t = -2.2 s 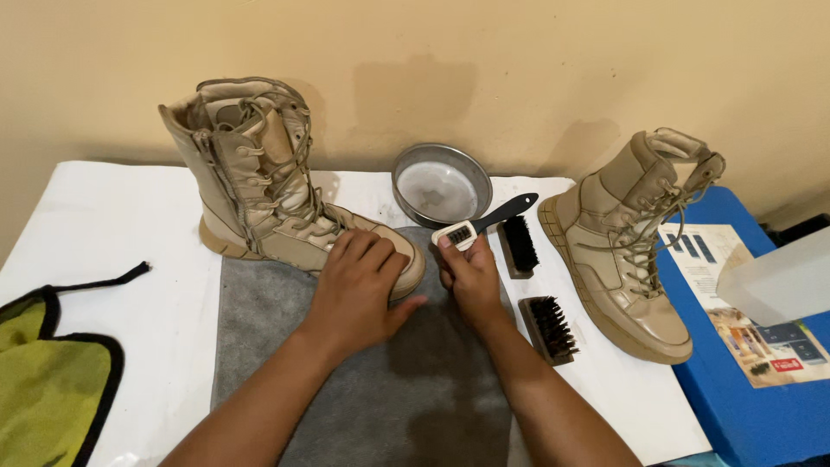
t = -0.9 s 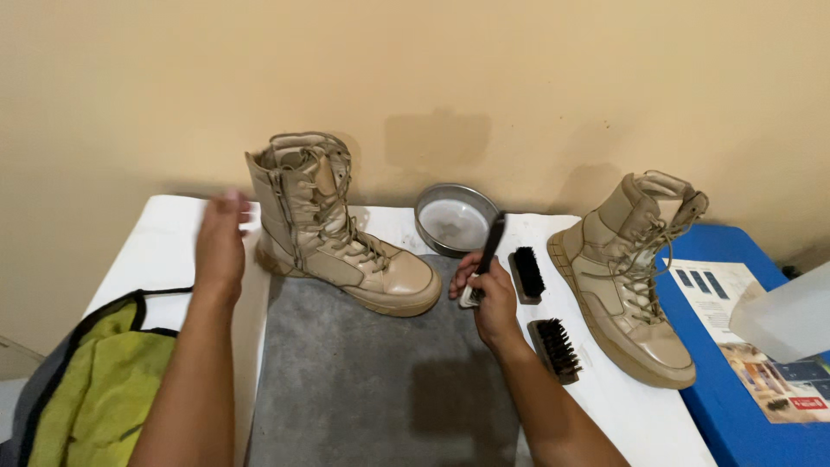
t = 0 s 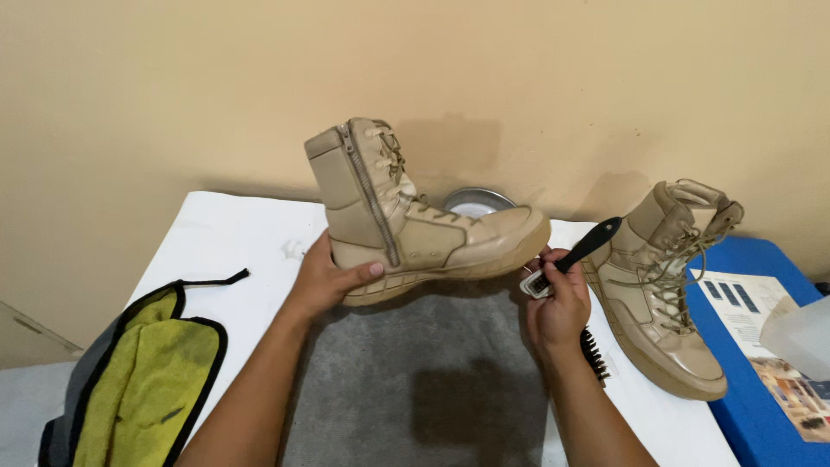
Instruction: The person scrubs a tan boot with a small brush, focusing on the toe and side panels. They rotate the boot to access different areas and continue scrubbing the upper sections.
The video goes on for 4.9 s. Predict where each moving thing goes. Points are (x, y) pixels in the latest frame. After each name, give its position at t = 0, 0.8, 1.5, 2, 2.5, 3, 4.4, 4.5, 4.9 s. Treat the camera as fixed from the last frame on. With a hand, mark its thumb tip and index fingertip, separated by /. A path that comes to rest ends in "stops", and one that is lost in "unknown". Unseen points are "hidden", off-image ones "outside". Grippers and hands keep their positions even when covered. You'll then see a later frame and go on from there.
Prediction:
tan lace-up boot: (402, 221) (381, 199) (359, 212) (348, 215) (376, 223) (375, 231) (348, 220) stops
small black-handled brush with white head: (568, 261) (508, 265) (488, 278) (487, 281) (511, 286) (513, 286) (490, 258) (494, 258) (416, 260)
left hand: (389, 269)/(361, 225) (361, 224)/(367, 218) (376, 254)/(322, 227) (374, 252)/(321, 241) (350, 243)/(341, 231) (369, 256)/(338, 239) (359, 240)/(321, 239) stops
right hand: (549, 266)/(550, 260) (508, 262)/(493, 274) (479, 274)/(481, 272) (485, 271)/(484, 273) (518, 266)/(511, 274) (520, 268)/(513, 276) (514, 273)/(493, 255) (498, 279)/(497, 259) (419, 267)/(411, 253)

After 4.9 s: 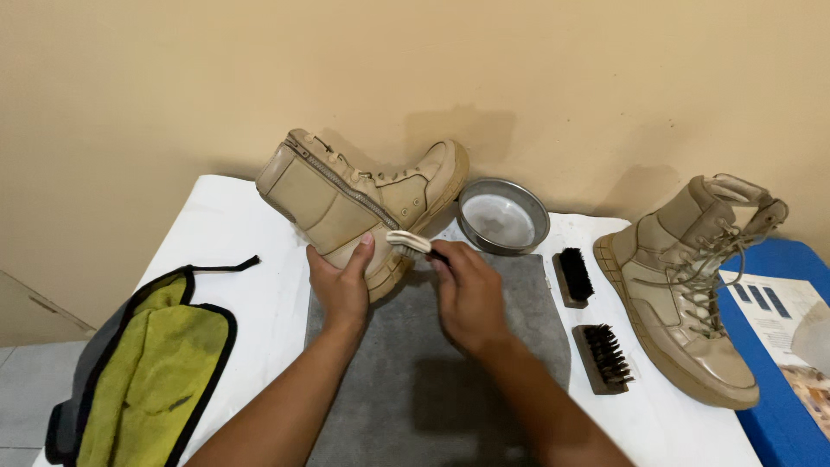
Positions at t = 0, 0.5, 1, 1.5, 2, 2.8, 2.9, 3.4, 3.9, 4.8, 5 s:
small black-handled brush with white head: (433, 253) (437, 258) (429, 263) (423, 262) (426, 262) (396, 291) (395, 287) (418, 283) stops
right hand: (436, 260)/(427, 246) (442, 258)/(426, 255) (433, 264)/(431, 259) (419, 270)/(432, 258) (435, 263)/(427, 267) (389, 296)/(401, 303) (389, 290)/(401, 298) (414, 288)/(422, 287) (421, 283)/(428, 287) stops

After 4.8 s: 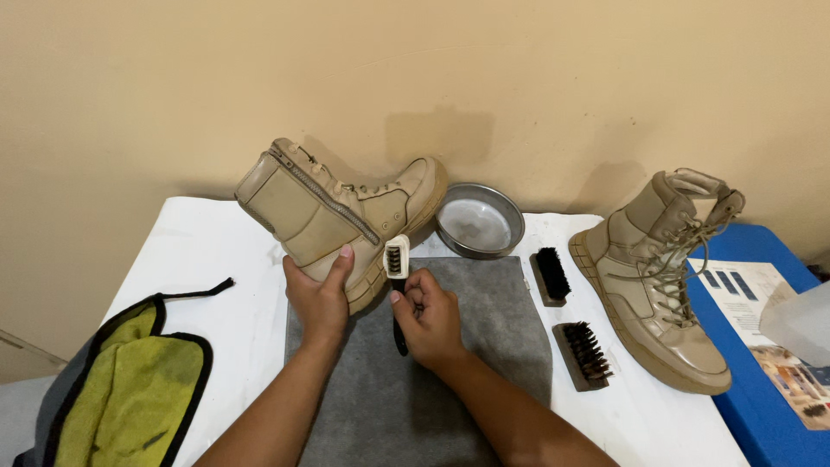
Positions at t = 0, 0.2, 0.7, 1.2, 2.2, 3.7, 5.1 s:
tan lace-up boot: (344, 219) (343, 218) (344, 218) (340, 219) (375, 234) (402, 254) (379, 229)
small black-handled brush with white head: (398, 288) (396, 288) (410, 278) (427, 265) (428, 275) hidden (493, 250)
left hand: (354, 245)/(317, 247) (356, 244)/(318, 246) (357, 245)/(318, 245) (360, 251)/(316, 249) (402, 286)/(343, 277) (366, 267)/(331, 241) (384, 258)/(358, 241)
right hand: (398, 292)/(404, 297) (397, 293)/(404, 297) (410, 281)/(415, 285) (425, 266)/(423, 263) (407, 268)/(419, 275) (428, 263)/(434, 273) (472, 252)/(478, 254)

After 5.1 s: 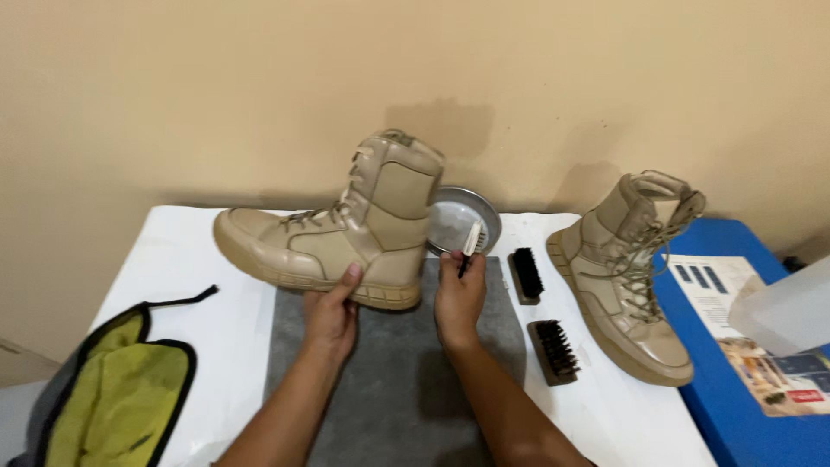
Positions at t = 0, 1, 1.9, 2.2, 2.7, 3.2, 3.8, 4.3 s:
small black-handled brush with white head: (468, 252) (438, 268) (441, 264) (438, 262) (402, 279) (406, 278) (406, 281) (415, 270)
right hand: (447, 255)/(454, 256) (437, 272)/(433, 264) (447, 267)/(431, 268) (447, 267)/(438, 264) (409, 286)/(406, 271) (410, 284)/(408, 265) (410, 290)/(404, 260) (419, 277)/(418, 254)

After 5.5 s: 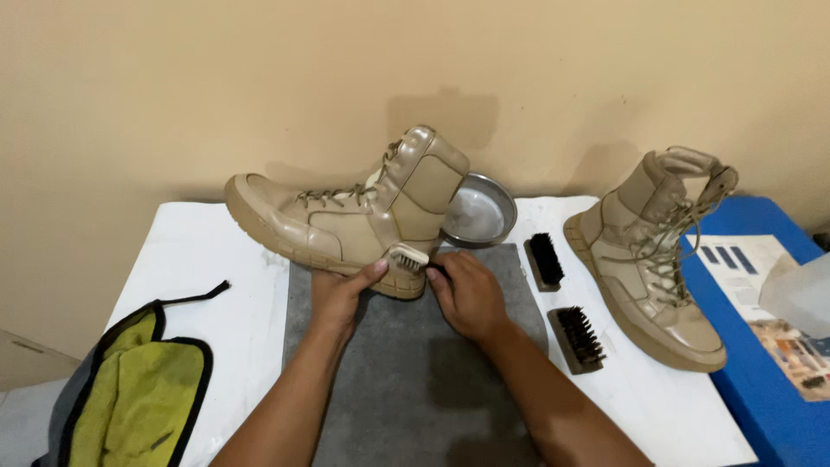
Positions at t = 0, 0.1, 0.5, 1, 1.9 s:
small black-handled brush with white head: (427, 263) (432, 259) (448, 250) (434, 265) (435, 265)
right hand: (430, 268)/(430, 264) (434, 266)/(435, 258) (451, 258)/(450, 247) (435, 269)/(424, 258) (439, 264)/(430, 264)

